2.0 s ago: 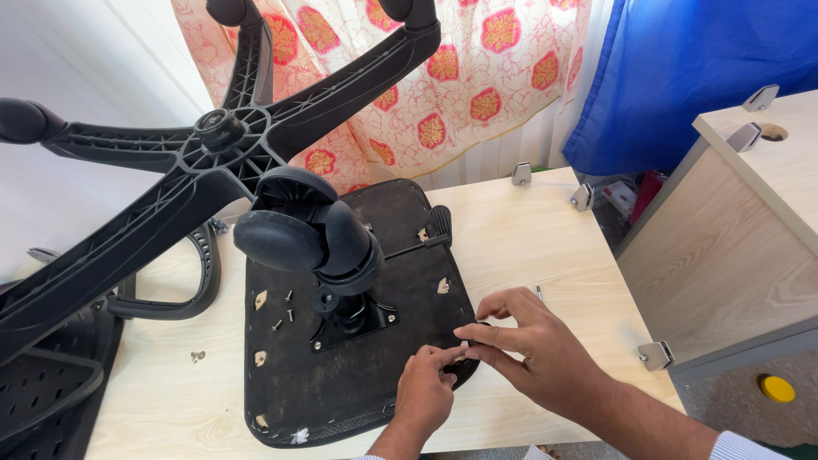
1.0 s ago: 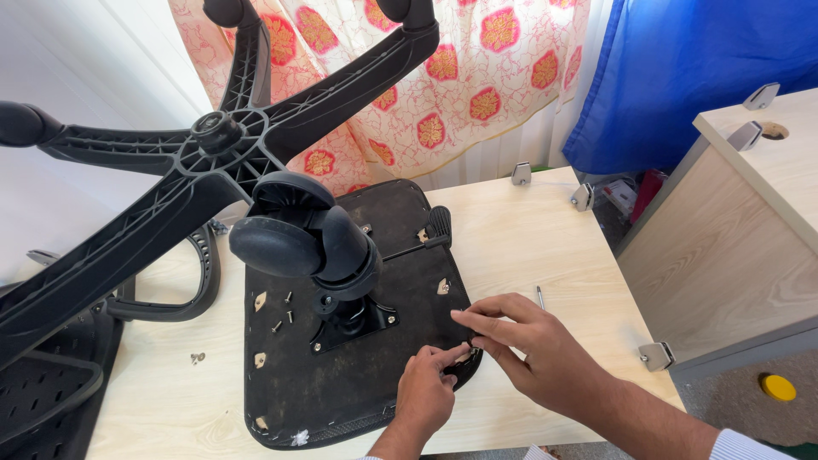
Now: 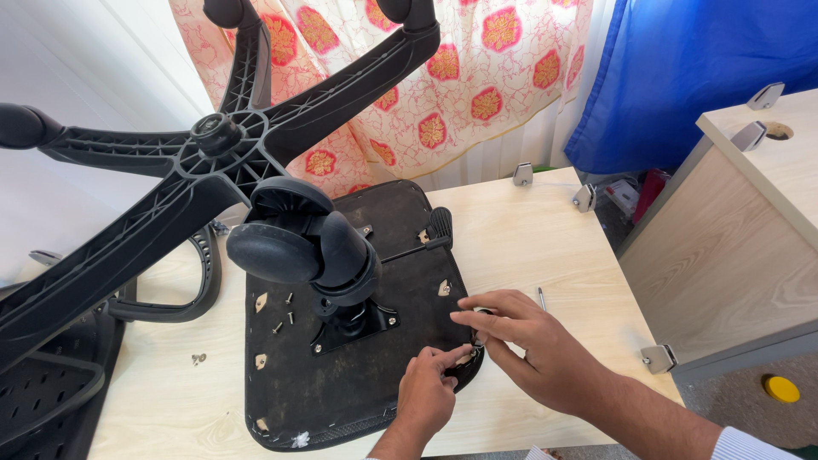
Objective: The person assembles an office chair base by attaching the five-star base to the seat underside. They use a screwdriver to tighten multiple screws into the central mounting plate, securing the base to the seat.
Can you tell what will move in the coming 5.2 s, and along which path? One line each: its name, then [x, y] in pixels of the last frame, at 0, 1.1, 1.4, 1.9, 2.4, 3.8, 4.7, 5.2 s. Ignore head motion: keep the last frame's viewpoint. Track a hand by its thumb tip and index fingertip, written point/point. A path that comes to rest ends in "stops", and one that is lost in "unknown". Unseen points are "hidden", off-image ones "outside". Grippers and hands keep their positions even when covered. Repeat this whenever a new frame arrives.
black-handled screwdriver: [477, 335] [477, 339] [473, 334] [474, 337] hidden [457, 334] [443, 340] [445, 343]
right hand: [483, 339]/[457, 320] [480, 346]/[457, 323] [480, 341]/[456, 320] [474, 349]/[453, 328] [477, 358]/[456, 338] [460, 348]/[429, 329] [441, 337]/[419, 310] [444, 344]/[423, 319]

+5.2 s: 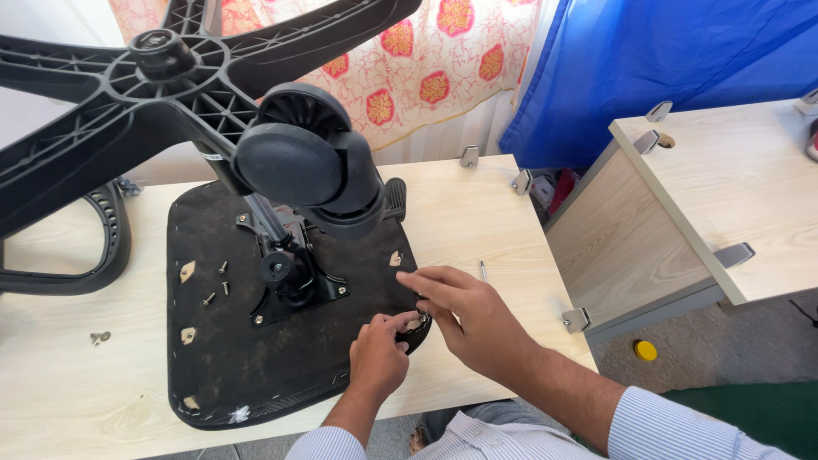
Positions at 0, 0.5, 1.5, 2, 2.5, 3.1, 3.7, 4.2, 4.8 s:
right hand: [422, 306]/[402, 280] [427, 309]/[415, 283] [442, 298]/[420, 275] [436, 303]/[421, 282] [439, 301]/[424, 277] [451, 294]/[424, 261] [450, 299]/[425, 270] [436, 319]/[424, 290] [436, 316]/[420, 286]

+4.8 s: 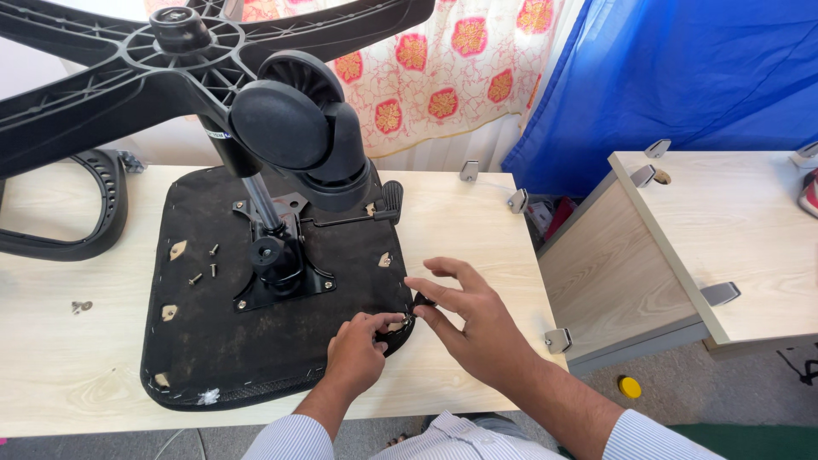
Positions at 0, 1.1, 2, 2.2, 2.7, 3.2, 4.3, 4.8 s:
right hand: [419, 310]/[407, 279] [431, 302]/[412, 265] [429, 301]/[414, 267] [428, 302]/[416, 274] [413, 300]/[401, 275] [428, 292]/[413, 264] [435, 282]/[423, 252] [435, 290]/[420, 266]

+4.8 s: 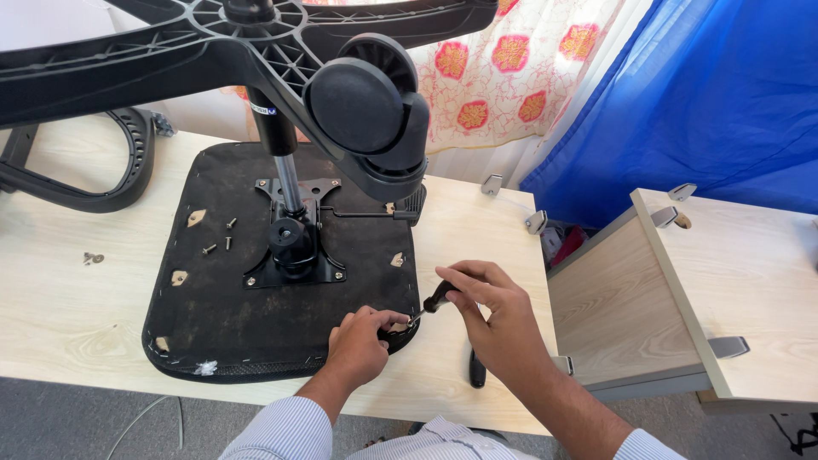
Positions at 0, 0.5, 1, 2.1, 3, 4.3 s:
right hand: [449, 296]/[437, 270] [437, 308]/[431, 275] [445, 299]/[437, 267] [451, 294]/[440, 262] [441, 302]/[431, 273] [445, 300]/[435, 270]

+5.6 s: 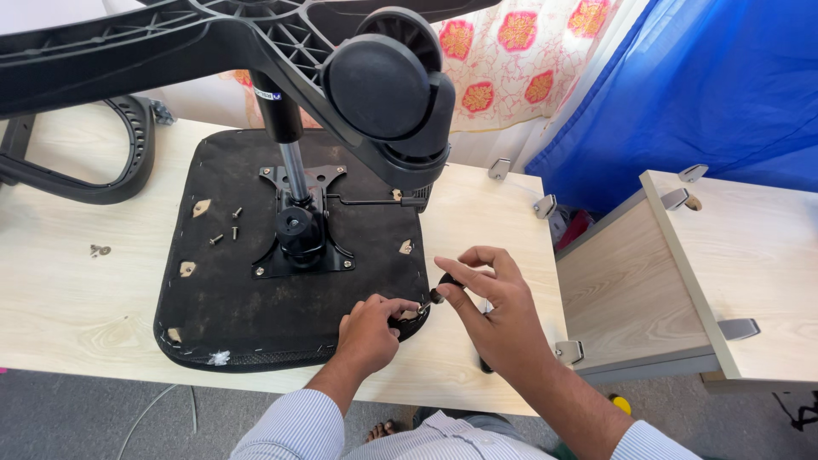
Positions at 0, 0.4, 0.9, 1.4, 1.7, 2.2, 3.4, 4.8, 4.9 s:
black-handled screwdriver: [441, 291] [446, 285] [454, 289] [459, 292] [465, 298] [479, 298] [478, 284] [457, 290] [460, 288]
left hand: [391, 334]/[416, 311] [390, 335]/[414, 313] [389, 334]/[414, 312] [392, 344]/[410, 318] [411, 348]/[409, 320] [414, 342]/[414, 316] [413, 350]/[417, 322] [415, 334]/[397, 321] [413, 333]/[392, 323]
right hand: [445, 291]/[437, 260] [464, 282]/[449, 247] [472, 293]/[459, 255] [467, 296]/[456, 264] [468, 302]/[455, 275] [482, 304]/[469, 272] [480, 288]/[473, 258] [461, 307]/[444, 274] [459, 313]/[445, 281]

